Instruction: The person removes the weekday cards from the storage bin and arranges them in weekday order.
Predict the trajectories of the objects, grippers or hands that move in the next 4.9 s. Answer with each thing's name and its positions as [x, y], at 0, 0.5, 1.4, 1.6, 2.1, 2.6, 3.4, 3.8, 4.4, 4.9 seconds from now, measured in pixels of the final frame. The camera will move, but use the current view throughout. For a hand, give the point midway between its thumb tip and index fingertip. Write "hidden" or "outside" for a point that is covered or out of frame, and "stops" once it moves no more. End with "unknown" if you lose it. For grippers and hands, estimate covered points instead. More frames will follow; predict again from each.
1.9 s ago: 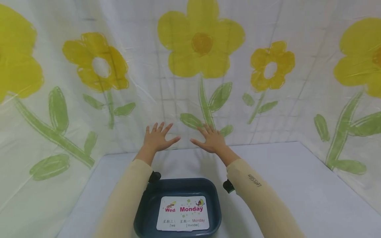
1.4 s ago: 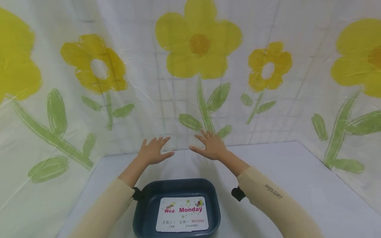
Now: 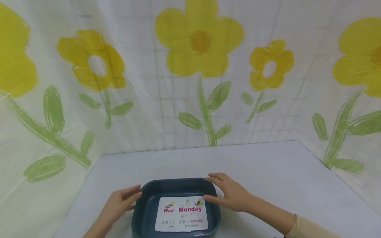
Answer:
Monday card: [190, 214] [190, 214] [190, 214] [190, 214] [191, 214] [187, 208] [211, 190] [232, 184] [230, 179] [222, 169]
left hand: [139, 189] [139, 197] stops
right hand: [202, 189] [187, 206] [181, 217] [182, 218] [182, 219] [178, 212] [204, 195] [225, 189] [224, 183] [217, 173]

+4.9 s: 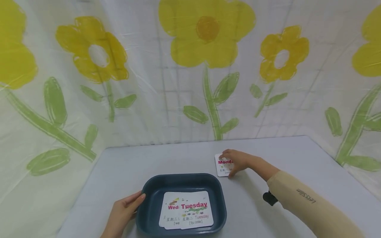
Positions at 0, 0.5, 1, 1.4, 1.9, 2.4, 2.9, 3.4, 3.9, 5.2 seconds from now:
right hand: [222, 168] [221, 165] [221, 165] [221, 166] [231, 171] [231, 174] [219, 177] [201, 189] [193, 206] [187, 216]

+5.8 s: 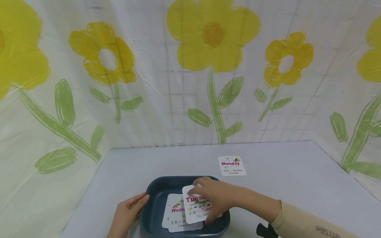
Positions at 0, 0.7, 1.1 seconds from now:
Tuesday card: [199, 203] [230, 189] [251, 189]
right hand: [193, 209] [225, 195] [245, 194]

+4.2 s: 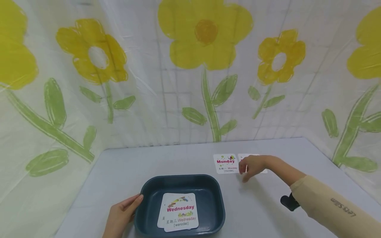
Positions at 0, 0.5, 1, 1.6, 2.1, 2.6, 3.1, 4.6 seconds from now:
Wednesday card: [180, 212] [180, 212] [180, 212] [180, 212] [181, 211] [181, 212] [182, 209] [226, 188]
right hand: [240, 179] [220, 184] [200, 191] [184, 212] [175, 217] [176, 218] [177, 214] [223, 195]

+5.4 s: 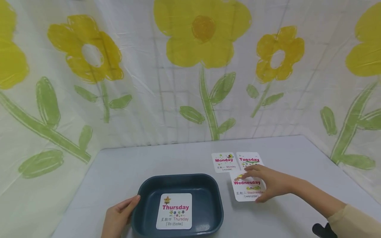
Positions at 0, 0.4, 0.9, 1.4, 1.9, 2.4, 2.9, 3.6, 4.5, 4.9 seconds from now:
Wednesday card: [248, 186] [260, 184] [270, 175] [274, 165] [273, 159] [274, 160] stops
right hand: [246, 192] [258, 191] [267, 181] [271, 170] [270, 164] [271, 165] [270, 165] [266, 164] [242, 178] [227, 183]

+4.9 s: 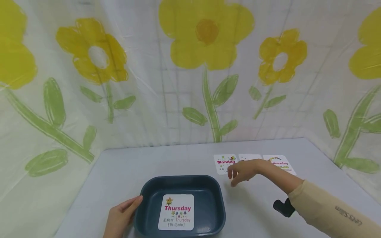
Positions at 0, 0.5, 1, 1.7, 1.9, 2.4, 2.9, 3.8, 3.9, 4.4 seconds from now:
Thursday card: [177, 212] [177, 212] [177, 212] [177, 212] [177, 212] [177, 212] [176, 213] [178, 206] [179, 205] [188, 203]
right hand: [229, 184] [209, 183] [190, 195] [174, 214] [170, 218] [171, 221] [171, 221] [172, 213] [173, 212] [182, 210]

